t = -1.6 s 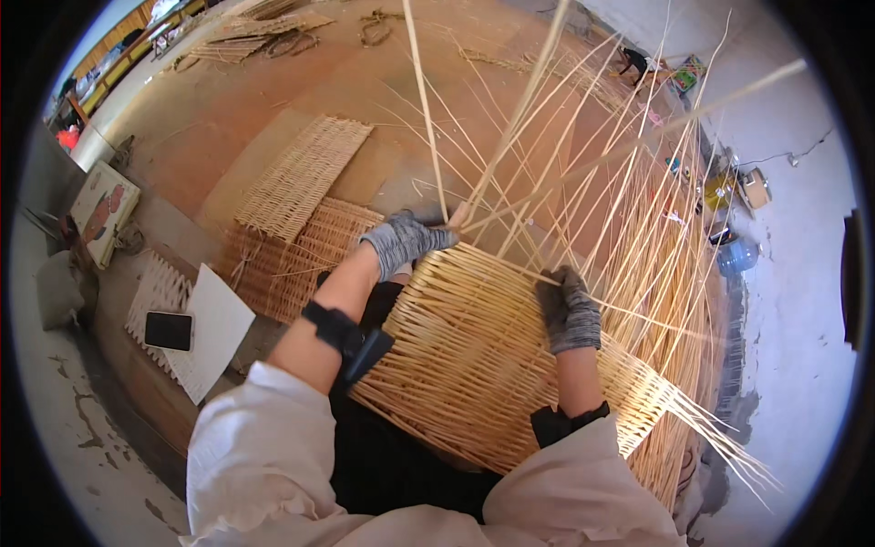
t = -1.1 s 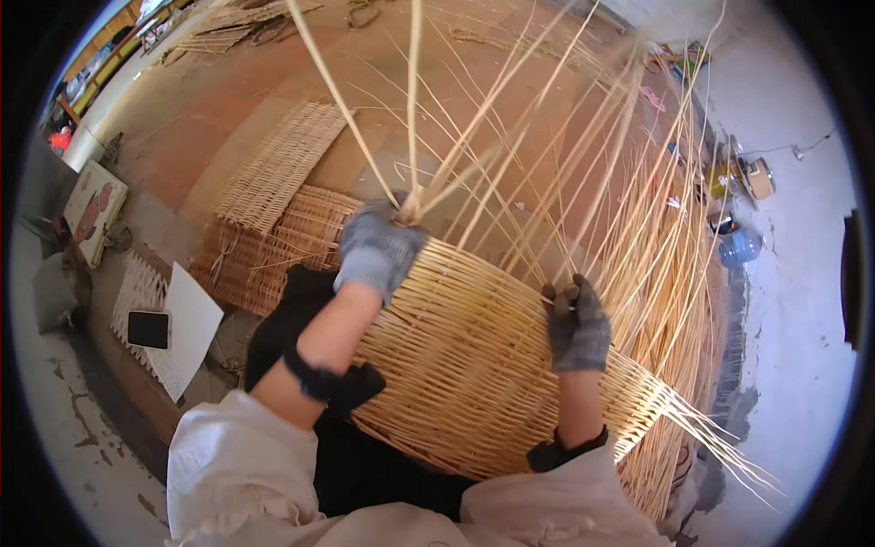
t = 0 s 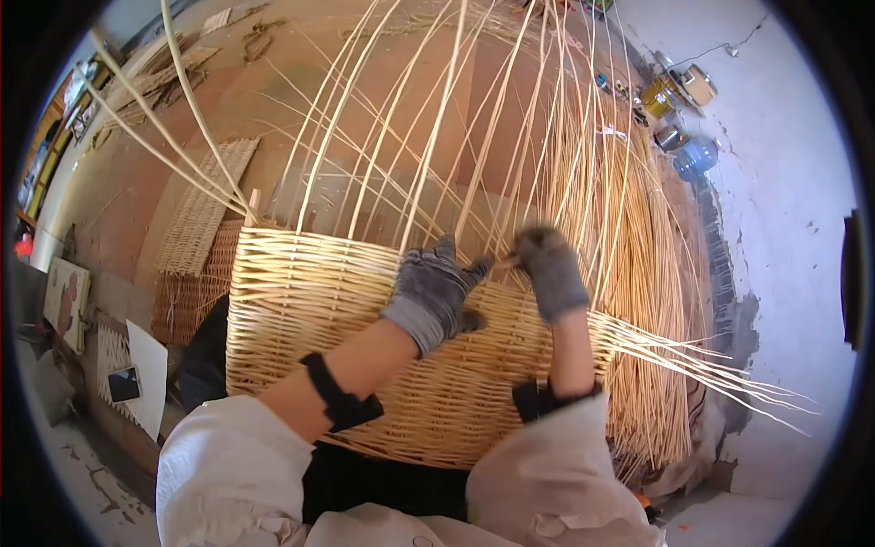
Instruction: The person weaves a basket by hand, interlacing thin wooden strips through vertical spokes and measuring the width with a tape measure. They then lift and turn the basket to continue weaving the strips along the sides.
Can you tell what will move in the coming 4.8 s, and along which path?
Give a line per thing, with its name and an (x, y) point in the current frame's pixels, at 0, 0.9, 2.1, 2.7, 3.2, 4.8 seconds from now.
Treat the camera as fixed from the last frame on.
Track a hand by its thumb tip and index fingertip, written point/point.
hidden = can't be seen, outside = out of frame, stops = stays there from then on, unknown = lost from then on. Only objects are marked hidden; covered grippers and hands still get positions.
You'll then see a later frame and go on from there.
woven wicker basket: (396, 349) (421, 351) (341, 334) (339, 337) (380, 341) (400, 344)
left hand: (480, 291)/(479, 234) (605, 347)/(597, 316) (294, 219)/(303, 231) (283, 201)/(301, 224) (272, 223)/(276, 221) (475, 293)/(458, 246)
right hand: (519, 237)/(526, 222) (631, 304)/(644, 293) (304, 154)/(306, 159) (427, 228)/(414, 237) (362, 176)/(346, 210) (526, 203)/(524, 185)

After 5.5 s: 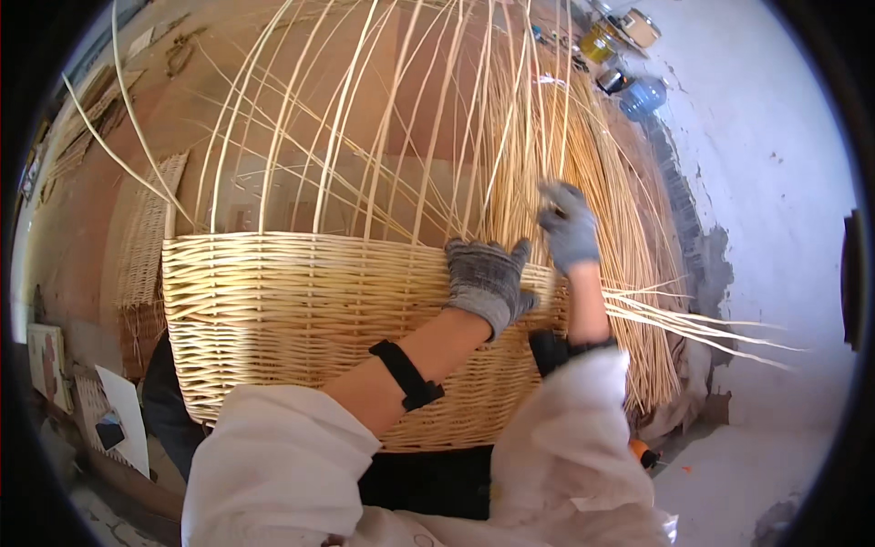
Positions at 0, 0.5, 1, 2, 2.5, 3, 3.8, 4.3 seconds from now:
woven wicker basket: (355, 335) (321, 334) (276, 349) (291, 334) (322, 336) (333, 335) (360, 335) (352, 331)
left hand: (528, 294)/(516, 250) (214, 247)/(194, 230) (234, 253)/(222, 210) (212, 222)/(207, 214) (336, 268)/(319, 217) (431, 267)/(421, 213) (529, 272)/(521, 233) (537, 290)/(527, 253)
right hand: (544, 214)/(544, 186) (501, 195)/(504, 170) (183, 129)/(185, 136) (349, 166)/(350, 161) (401, 154)/(412, 142) (515, 203)/(521, 191) (566, 233)/(575, 201) (578, 252)/(588, 251)

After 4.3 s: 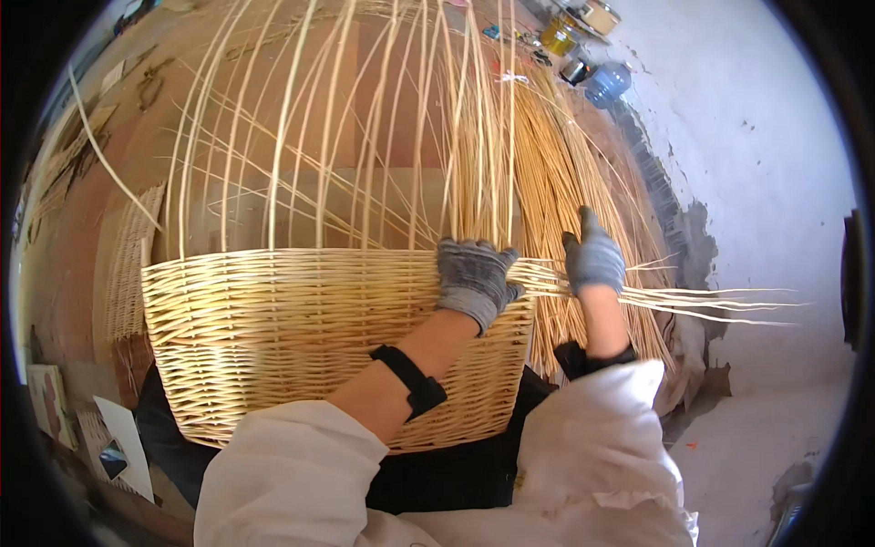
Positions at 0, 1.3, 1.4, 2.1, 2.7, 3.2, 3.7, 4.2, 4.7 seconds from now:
woven wicker basket: (335, 342) (321, 329) (307, 342) (306, 337) (337, 337) (345, 344) (335, 348) (316, 352) (334, 343)
left hand: (517, 287)/(504, 252) (193, 233)/(210, 239) (196, 237)/(215, 240) (162, 250)/(163, 237) (271, 278)/(249, 242) (293, 209)/(288, 189) (343, 262)/(321, 213) (403, 263)/(390, 221) (491, 291)/(468, 229)
right hand: (557, 246)/(569, 244) (169, 169)/(173, 170) (196, 150)/(199, 153) (263, 188)/(252, 204) (363, 200)/(363, 195) (372, 216)/(367, 213) (433, 191)/(431, 180) (422, 199)/(418, 189) (485, 188)/(483, 157)

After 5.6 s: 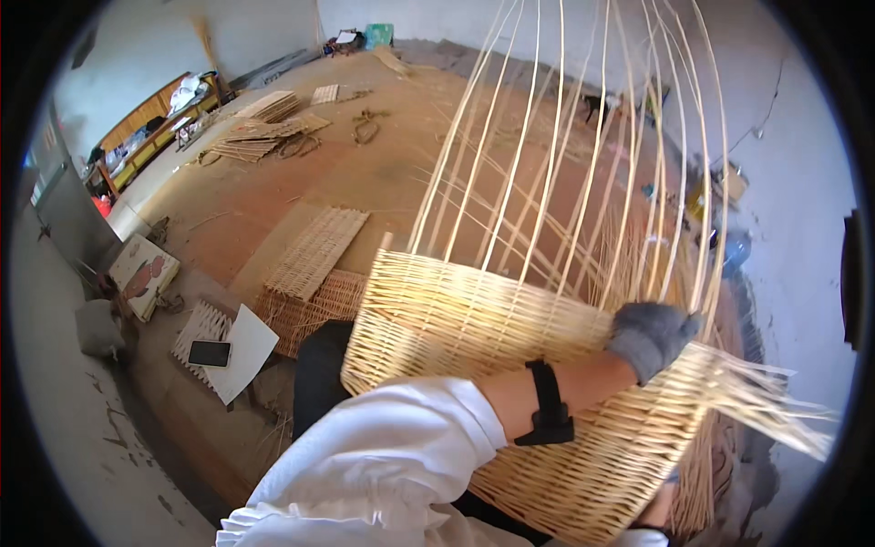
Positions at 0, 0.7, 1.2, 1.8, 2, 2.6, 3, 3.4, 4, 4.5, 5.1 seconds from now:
woven wicker basket: (526, 376) (472, 372) (457, 396) (475, 381) (473, 378) (473, 378) (473, 378) (470, 381) (496, 384) (496, 389) (504, 395)
blue tape measure: hidden hidden hidden outside outside (566, 524) (581, 457) (441, 225) (574, 277) (648, 311) (661, 331)
left hand: (694, 320)/(670, 331) (398, 289)/(418, 300) (555, 407)/(577, 354) (396, 393)/(410, 335) (317, 381)/(327, 344) (344, 406)/(332, 386) (357, 355)/(350, 347) (434, 210)/(433, 221) (440, 246)/(433, 247) (407, 228)/(418, 239) (348, 267)/(351, 258)
right hand: (668, 431)/(661, 424) (543, 373)/(551, 368) (591, 388)/(604, 383) outside outside (564, 543)/(565, 539) (565, 467)/(571, 458) (429, 196)/(441, 212) (569, 280)/(569, 270) (631, 308)/(634, 305) (635, 317)/(645, 312)

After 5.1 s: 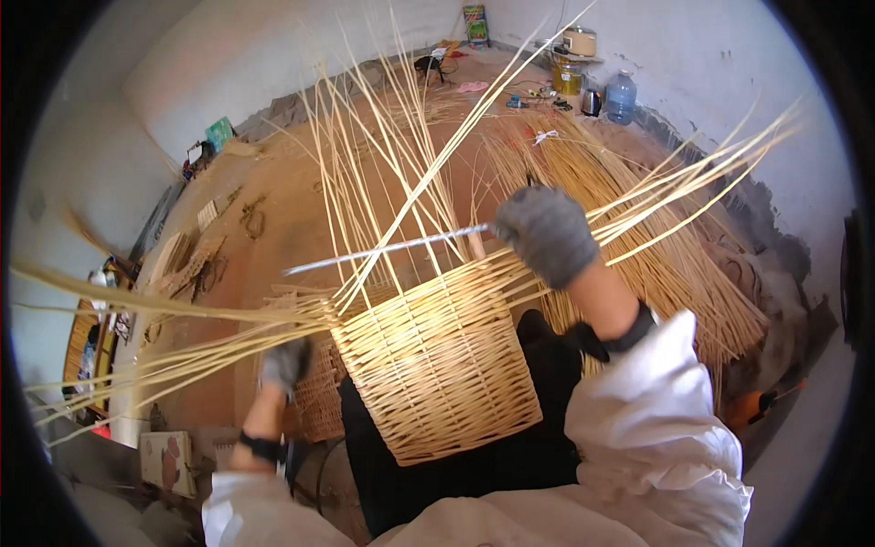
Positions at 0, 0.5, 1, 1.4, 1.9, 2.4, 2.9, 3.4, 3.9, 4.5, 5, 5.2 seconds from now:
woven wicker basket: (437, 362) (439, 354) (416, 353) (428, 348) (451, 314) (397, 337) (443, 372) (429, 380) (429, 387) (467, 381) (463, 380) (461, 377)
blue tape measure: (509, 226) (616, 450) (610, 285) (590, 177) (651, 181) (626, 264) (608, 306) (482, 317) (426, 299) (586, 258) (622, 306) (675, 370)
left hand: (292, 343)/(291, 335) (487, 225)/(465, 229) (203, 294)/(211, 272) (183, 407)/(196, 389) (217, 337)/(229, 344) (218, 321)/(230, 334) (267, 332)/(279, 340) (289, 317)/(299, 321) (294, 327)/(311, 322) (288, 322)/(303, 320) (295, 324)/(310, 325) (300, 324)/(314, 326)
right hand: (502, 228)/(512, 217) (614, 443)/(611, 446) (596, 267)/(592, 262) (574, 135)/(566, 141) (648, 136)/(636, 124) unknown

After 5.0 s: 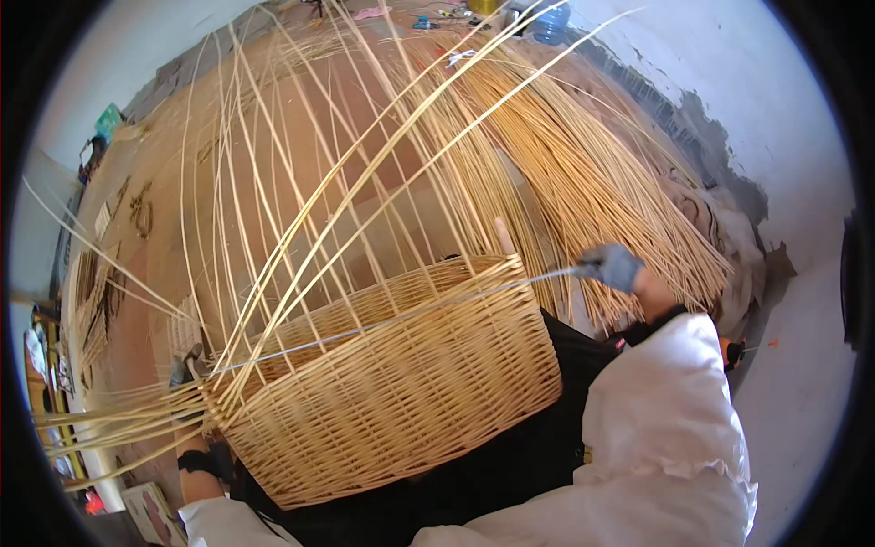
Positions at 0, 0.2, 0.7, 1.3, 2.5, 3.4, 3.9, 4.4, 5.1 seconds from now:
woven wicker basket: (390, 383) (387, 383) (339, 374) (251, 338) (359, 399) (354, 401) (313, 420) (351, 396) (348, 396)
blue tape measure: (591, 268) (648, 329) hidden hidden hidden hidden hidden hidden hidden
left hand: (168, 370)/(185, 364) (173, 368)/(190, 364) (134, 377)/(158, 406) (111, 381)/(130, 411) (240, 413)/(228, 402) (243, 390)/(246, 384) (232, 425)/(225, 412) (233, 433)/(222, 417) (263, 357)/(267, 361)
right hand: (581, 278)/(583, 266) (641, 325)/(635, 317) (517, 117)/(518, 139) (590, 14)/(571, 13) (303, 324)/(295, 310) (268, 253)/(266, 260) (179, 338)/(169, 294) (262, 325)/(260, 343) (342, 276)/(343, 248)

